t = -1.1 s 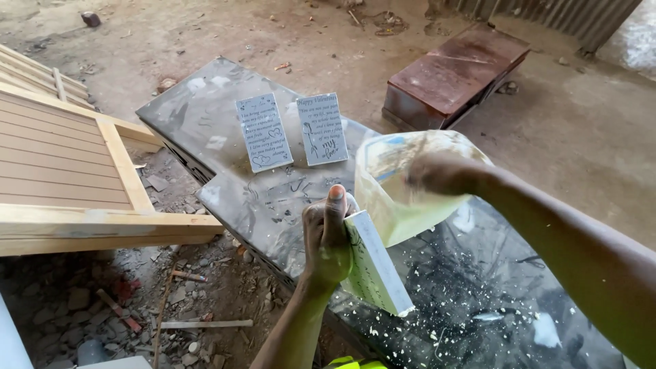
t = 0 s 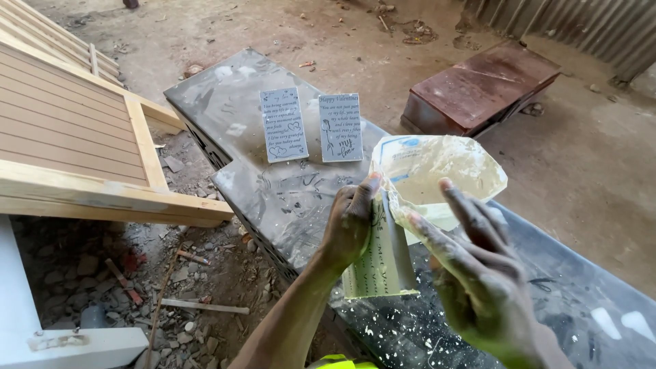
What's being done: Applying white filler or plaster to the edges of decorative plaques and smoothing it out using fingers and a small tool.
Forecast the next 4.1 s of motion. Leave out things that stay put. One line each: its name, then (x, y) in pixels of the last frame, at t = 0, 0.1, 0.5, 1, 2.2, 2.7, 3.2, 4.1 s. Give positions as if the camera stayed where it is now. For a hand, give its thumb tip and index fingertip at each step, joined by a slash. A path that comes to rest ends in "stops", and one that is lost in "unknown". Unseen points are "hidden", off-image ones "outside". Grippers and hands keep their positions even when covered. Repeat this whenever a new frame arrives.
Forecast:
engraved rectangular plaque: (379, 246) (381, 248) (391, 267) (387, 264) (386, 265) (390, 267) (389, 267) (374, 231)
left hand: (371, 180)/(375, 219) (371, 191)/(375, 223) (388, 198)/(394, 233) (381, 200)/(386, 234) (389, 192)/(385, 233) (398, 194)/(384, 232) (396, 196)/(400, 231) (372, 169)/(387, 197)
right hand: (435, 252)/(423, 221) (458, 248)/(430, 224) (453, 247)/(435, 206) (456, 264)/(427, 232) (442, 254)/(429, 213) (449, 248)/(436, 210) (450, 242)/(433, 200) (421, 260)/(459, 266)

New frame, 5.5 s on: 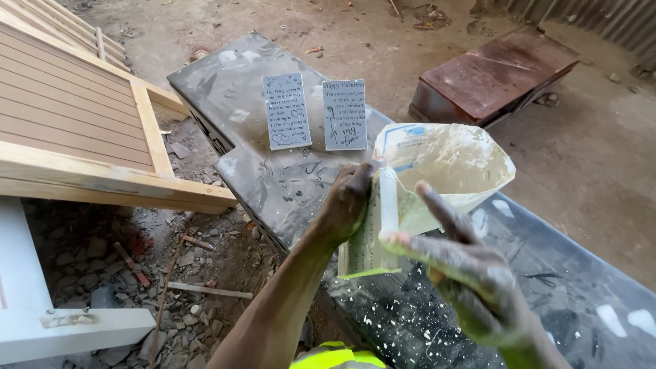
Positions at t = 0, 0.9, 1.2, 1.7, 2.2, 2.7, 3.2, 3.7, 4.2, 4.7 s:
engraved rectangular plaque: (373, 228) (380, 240) (371, 234) (360, 222) (359, 221) (350, 215) (364, 246) (375, 262) (371, 251) (330, 243)
left hand: (392, 161)/(392, 210) (390, 172)/(393, 205) (379, 167)/(385, 204) (350, 160)/(366, 193) (347, 161)/(355, 187) (335, 151)/(335, 185) (353, 187)/(352, 209) (376, 203)/(363, 236) (356, 195)/(353, 223) (286, 207)/(305, 230)
right hand: (443, 254)/(423, 220) (443, 235)/(426, 198) (415, 253)/(395, 219) (429, 287)/(409, 235) (416, 270)/(408, 239) (414, 315)/(397, 272) (442, 282)/(422, 244) (459, 240)/(433, 204) (482, 267)/(459, 237) (348, 306)/(358, 249)

